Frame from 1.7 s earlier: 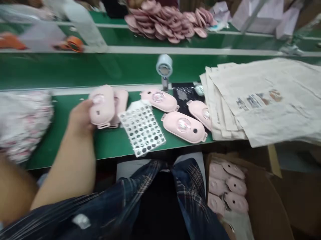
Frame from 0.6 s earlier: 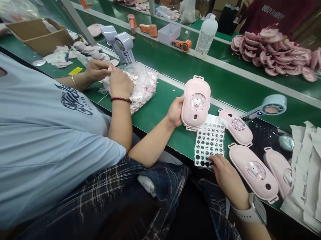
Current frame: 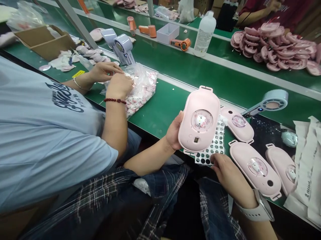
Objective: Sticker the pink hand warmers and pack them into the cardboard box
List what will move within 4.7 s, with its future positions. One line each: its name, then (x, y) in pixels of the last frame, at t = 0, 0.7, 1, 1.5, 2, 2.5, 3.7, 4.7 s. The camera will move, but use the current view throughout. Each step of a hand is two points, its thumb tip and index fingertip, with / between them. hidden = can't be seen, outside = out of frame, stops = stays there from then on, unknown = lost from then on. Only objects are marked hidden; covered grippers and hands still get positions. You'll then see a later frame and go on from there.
pink hand warmer: (199, 121) (210, 133) (209, 133) (209, 134) (213, 138) (215, 142) (181, 172) (176, 180)
left hand: (184, 109)/(209, 113) (200, 123)/(221, 135) (200, 123)/(219, 134) (199, 126)/(219, 138) (210, 138)/(216, 124) (221, 146)/(217, 128) (182, 170)/(179, 171) (169, 191)/(170, 179)
right hand: (215, 164)/(212, 164) (213, 156)/(221, 156) (211, 156)/(219, 155) (209, 156)/(215, 157) (211, 157)/(223, 145) (217, 156)/(216, 142) (180, 173)/(180, 171) (179, 186)/(177, 176)

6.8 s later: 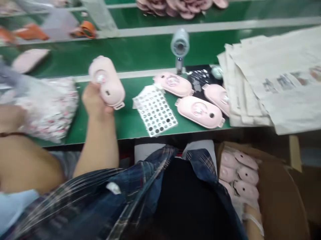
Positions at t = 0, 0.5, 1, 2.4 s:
pink hand warmer: (107, 81) (118, 112) (114, 111) (127, 116)
round black sticker: hidden hidden (151, 129) (129, 131)
left hand: (100, 84)/(98, 82) (100, 116)/(104, 109) (91, 117)/(103, 105) (106, 122)/(116, 110)

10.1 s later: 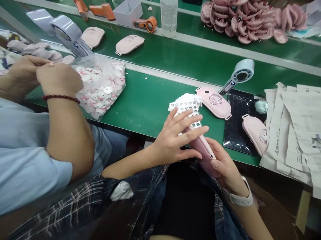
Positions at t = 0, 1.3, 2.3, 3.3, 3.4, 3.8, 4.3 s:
pink hand warmer: (205, 153) (167, 170) (170, 167) (167, 168) (170, 155) (159, 124) (153, 124)
left hand: (204, 156)/(206, 129) (166, 170)/(168, 165) (167, 164)/(169, 165) (125, 186)/(163, 151) (122, 184)/(171, 151) (151, 126)/(162, 114) (141, 116)/(157, 117)
right hand: (209, 157)/(200, 138) (165, 172)/(167, 166) (170, 168)/(169, 164) (189, 171)/(179, 163) (192, 163)/(184, 156) (189, 137)/(201, 117) (194, 126)/(196, 123)

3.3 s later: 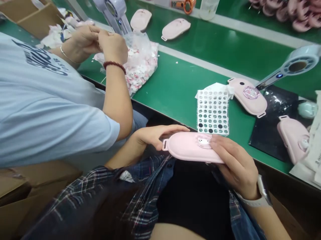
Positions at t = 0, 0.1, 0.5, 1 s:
pink hand warmer: (196, 147) (203, 135) (191, 107) (183, 107)
left hand: (161, 152)/(189, 133) (161, 148)/(198, 134) (185, 106)/(192, 98) (174, 96)/(185, 101)
right hand: (215, 155)/(212, 143) (220, 149)/(221, 136) (218, 124)/(241, 104) (224, 116)/(225, 113)

